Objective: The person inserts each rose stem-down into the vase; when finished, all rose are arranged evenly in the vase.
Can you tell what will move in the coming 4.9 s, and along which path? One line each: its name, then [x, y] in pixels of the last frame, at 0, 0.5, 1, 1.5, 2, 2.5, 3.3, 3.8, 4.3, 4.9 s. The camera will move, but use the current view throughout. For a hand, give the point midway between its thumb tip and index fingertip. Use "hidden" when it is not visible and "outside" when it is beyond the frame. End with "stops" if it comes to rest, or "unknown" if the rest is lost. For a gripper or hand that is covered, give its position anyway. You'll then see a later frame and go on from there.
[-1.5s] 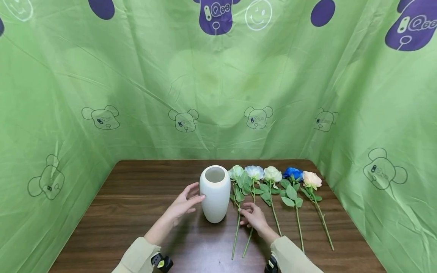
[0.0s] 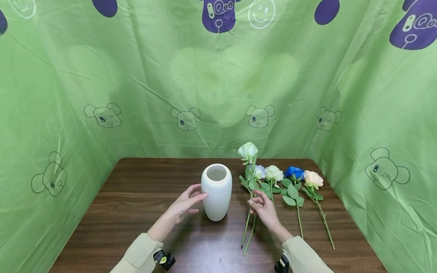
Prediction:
pale green rose: [248, 152] [266, 127] [296, 112] [308, 92] [262, 82] [204, 98] [204, 137] stops
right hand: [250, 198] [260, 181] [273, 161] [271, 143] [244, 146] [224, 160] [219, 171] [233, 167] [245, 178] [259, 190]

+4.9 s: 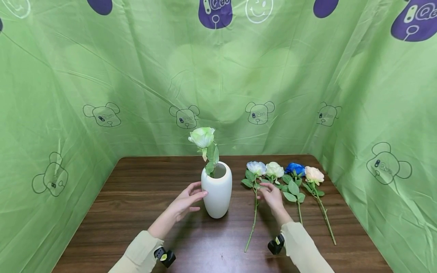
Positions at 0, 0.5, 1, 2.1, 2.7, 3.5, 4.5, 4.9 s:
light blue rose: [256, 168] [256, 168] [256, 168] [255, 152] [270, 127] [315, 113] [240, 94] [219, 110]
right hand: [259, 188] [259, 197] [255, 200] [254, 188] [262, 172] [278, 141] [228, 145] [220, 158]

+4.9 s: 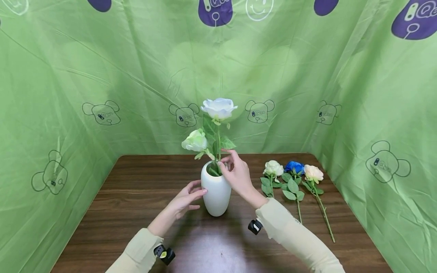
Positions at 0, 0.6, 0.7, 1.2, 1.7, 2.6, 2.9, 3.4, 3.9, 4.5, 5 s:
light blue rose: [219, 108] [215, 121] [214, 121] [211, 121] [215, 130] [204, 133] [204, 137] [211, 137] stops
right hand: [219, 156] [224, 159] [225, 152] [213, 143] [213, 152] [205, 153] [206, 157] [210, 157] [230, 154] [250, 166] [266, 173]

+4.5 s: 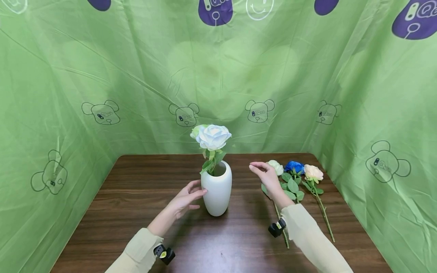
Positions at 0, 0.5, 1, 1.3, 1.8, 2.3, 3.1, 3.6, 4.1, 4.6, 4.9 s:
cream white rose: [275, 167] [275, 167] [275, 167] [272, 168] [269, 169] [268, 170] [265, 144] [278, 126] [295, 105] [288, 87] [255, 91]
right hand: [250, 166] [266, 172] [275, 189] [274, 195] [269, 198] [270, 196] [262, 178] [267, 163] [273, 140] [256, 131] [236, 141]

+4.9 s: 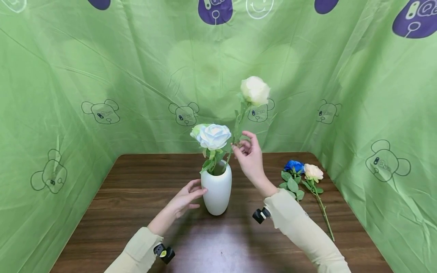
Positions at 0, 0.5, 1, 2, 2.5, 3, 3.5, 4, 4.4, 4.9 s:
cream white rose: [255, 90] [234, 116] [239, 131] [236, 143] stops
deep blue rose: [294, 167] [294, 167] [294, 167] [294, 167] [294, 167] [294, 167] [294, 168] [294, 167] [285, 154] [277, 135]
right hand: [236, 140] [225, 160] [226, 165] [267, 172] [286, 179] [300, 194] [294, 195] [290, 197] [284, 188] [274, 177]

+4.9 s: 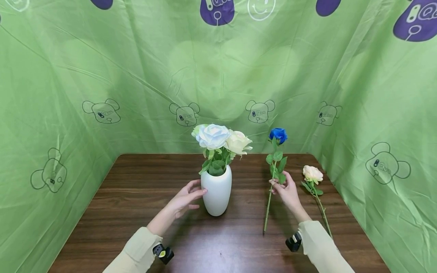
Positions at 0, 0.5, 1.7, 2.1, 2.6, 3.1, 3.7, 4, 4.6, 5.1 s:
deep blue rose: [278, 136] [276, 122] [325, 86] [267, 90] [262, 84] [245, 101] [212, 135] [206, 142] [189, 153] [193, 155]
right hand: [274, 178] [267, 172] [266, 135] [237, 147] [232, 146] [222, 152] [214, 172] [213, 168] [203, 166] [204, 168]

